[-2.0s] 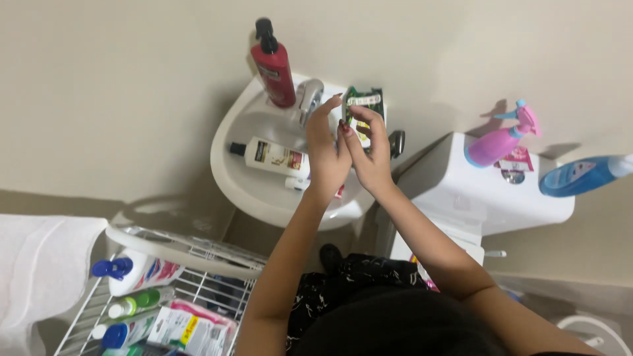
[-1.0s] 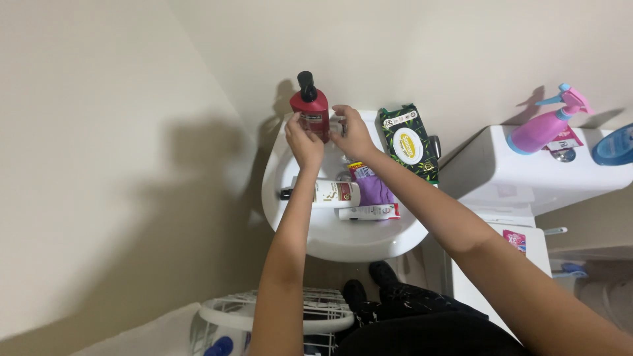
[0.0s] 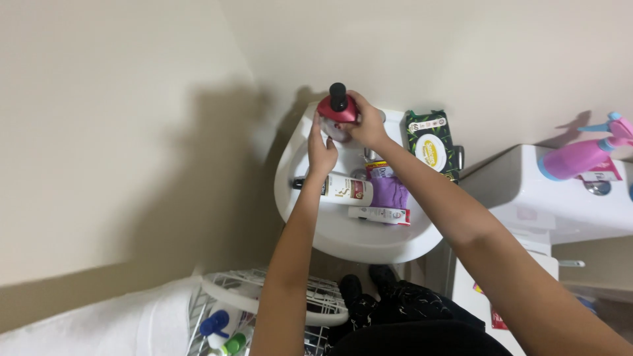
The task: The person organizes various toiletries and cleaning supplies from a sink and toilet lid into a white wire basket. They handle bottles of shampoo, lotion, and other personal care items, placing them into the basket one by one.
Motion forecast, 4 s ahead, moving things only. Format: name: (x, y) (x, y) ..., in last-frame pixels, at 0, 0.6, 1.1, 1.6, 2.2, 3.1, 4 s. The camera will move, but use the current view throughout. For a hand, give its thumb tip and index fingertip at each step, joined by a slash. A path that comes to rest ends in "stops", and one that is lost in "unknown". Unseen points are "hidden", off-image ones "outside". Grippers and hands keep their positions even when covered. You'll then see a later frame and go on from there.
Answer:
red TRESemme pump bottle: (337, 116) (342, 178) (323, 312) outside outside (268, 337) (271, 344)
left hand: (329, 141)/(315, 111) (362, 199)/(342, 178) (348, 314)/(325, 298) outside outside (289, 322)/(253, 334) (291, 328)/(255, 340)
right hand: (340, 128)/(346, 91) (364, 189)/(342, 151) (336, 325)/(295, 306) outside outside (268, 354)/(252, 348) outside

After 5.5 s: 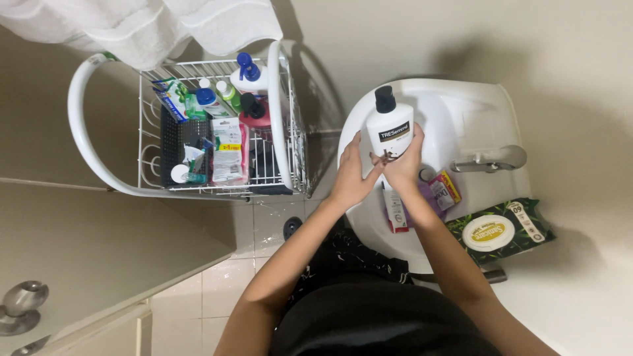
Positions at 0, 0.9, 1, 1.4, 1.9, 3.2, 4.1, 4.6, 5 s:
white TRESemme pump bottle: (391, 131) (205, 157) (188, 160) (225, 161) (255, 157) (258, 156) stops
white and red toothpaste tube: (396, 208) (396, 208) (396, 208) (396, 208) (396, 208) (396, 208) (388, 191) (381, 190) (323, 206)
left hand: (381, 166)/(356, 134) (205, 174)/(179, 144) (200, 173)/(175, 143) (232, 172)/(207, 142) (258, 172)/(247, 144) (265, 170)/(252, 143) (359, 213)/(363, 208) (358, 196)/(361, 172) (321, 220)/(320, 201)
right hand: (371, 155)/(408, 124) (186, 171)/(144, 86) (166, 156)/(114, 81) (206, 143)/(181, 142) (247, 149)/(234, 146) (249, 156)/(224, 140) (375, 207)/(399, 187) (386, 202)/(383, 194) (330, 209)/(318, 198)

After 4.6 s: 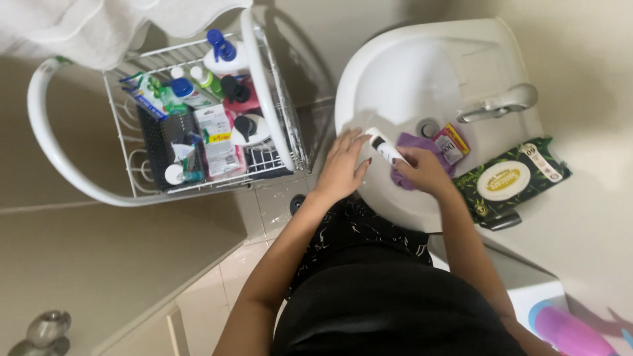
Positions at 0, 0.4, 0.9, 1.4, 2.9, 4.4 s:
white and red toothpaste tube: (390, 152) (343, 179) (241, 187) (178, 110) (227, 108) (227, 108)
left hand: (369, 164)/(368, 137) (336, 196)/(331, 176) (251, 207)/(245, 187) (226, 182)/(215, 175) (240, 167)/(235, 159) (412, 190)/(415, 185)
right hand: (397, 164)/(392, 156) (347, 185)/(331, 175) (223, 185)/(211, 181) (181, 99)/(170, 89) (182, 95)/(191, 79) (480, 181)/(480, 183)

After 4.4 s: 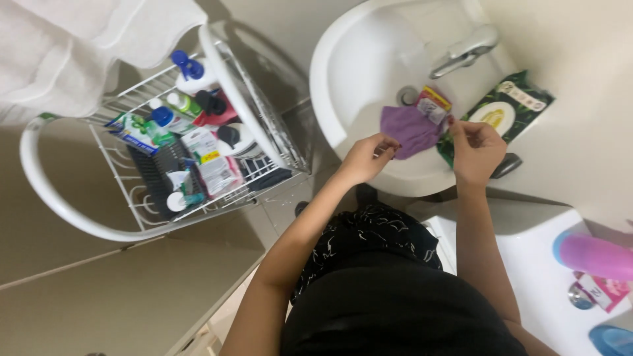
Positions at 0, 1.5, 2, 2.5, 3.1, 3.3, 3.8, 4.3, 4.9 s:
green wet wipes pack: (497, 117) (343, 122) (244, 196) (263, 220) (274, 223) (278, 226) (274, 221) (262, 210) (238, 195)
left hand: (393, 151)/(396, 146) (319, 186)/(308, 161) (243, 227)/(232, 211) (250, 242)/(249, 235) (265, 239)/(266, 234) (273, 238)/(274, 234) (268, 232)/(270, 230) (251, 219)/(254, 218) (231, 206)/(225, 206)
right hand: (454, 123)/(456, 126) (342, 172)/(373, 121) (234, 219)/(223, 183) (253, 224)/(250, 202) (277, 227)/(279, 222) (284, 224)/(285, 220) (291, 215)/(292, 215) (278, 204)/(279, 206) (257, 197)/(257, 199)

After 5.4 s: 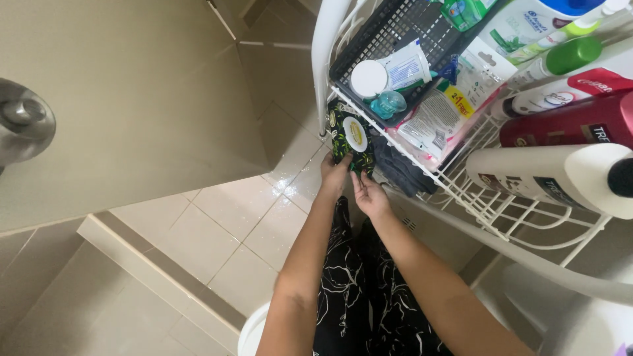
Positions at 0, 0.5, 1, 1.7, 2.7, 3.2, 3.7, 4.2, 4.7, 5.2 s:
green wet wipes pack: (353, 136) (358, 140) (363, 138) (355, 128) (359, 135) (367, 138) (357, 129) (362, 147) (399, 216) (440, 227)
left hand: (351, 154)/(345, 147) (347, 160)/(342, 151) (341, 154)/(340, 147) (327, 130)/(325, 130) (342, 149)/(341, 152) (351, 164)/(353, 166) (341, 146)/(343, 149) (353, 155)/(346, 158) (381, 225)/(371, 214) (413, 216)/(391, 194)
right hand: (365, 173)/(360, 170) (380, 145)/(396, 138) (394, 128)/(409, 111) (399, 136)/(403, 125) (385, 183)/(408, 170) (370, 152)/(369, 147) (361, 144)/(363, 138) (379, 171)/(379, 160) (403, 241)/(400, 232) (413, 249)/(414, 236)

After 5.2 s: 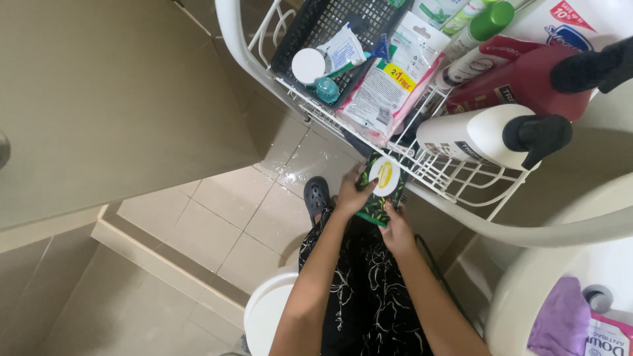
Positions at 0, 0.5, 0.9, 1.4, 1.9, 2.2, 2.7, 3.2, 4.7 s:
green wet wipes pack: (382, 186) (384, 181) (398, 143) (400, 136) (383, 158) stops
pink and yellow Downy sachet: (608, 338) (608, 338) (608, 338) (608, 338) (608, 338) (608, 338) (611, 341) (583, 313) (425, 243)
left hand: (375, 182)/(356, 164) (397, 140)/(386, 126) (378, 131)/(363, 117) (357, 149)/(327, 137) (386, 238)/(367, 209) (470, 302)/(463, 291) outside outside/(548, 336) outside/(478, 334)
right hand: (378, 212)/(379, 201) (383, 188)/(386, 185) (398, 162)/(393, 157) (392, 162)/(392, 158) (383, 246)/(388, 234) (447, 321)/(462, 289) outside outside outside/(528, 349)

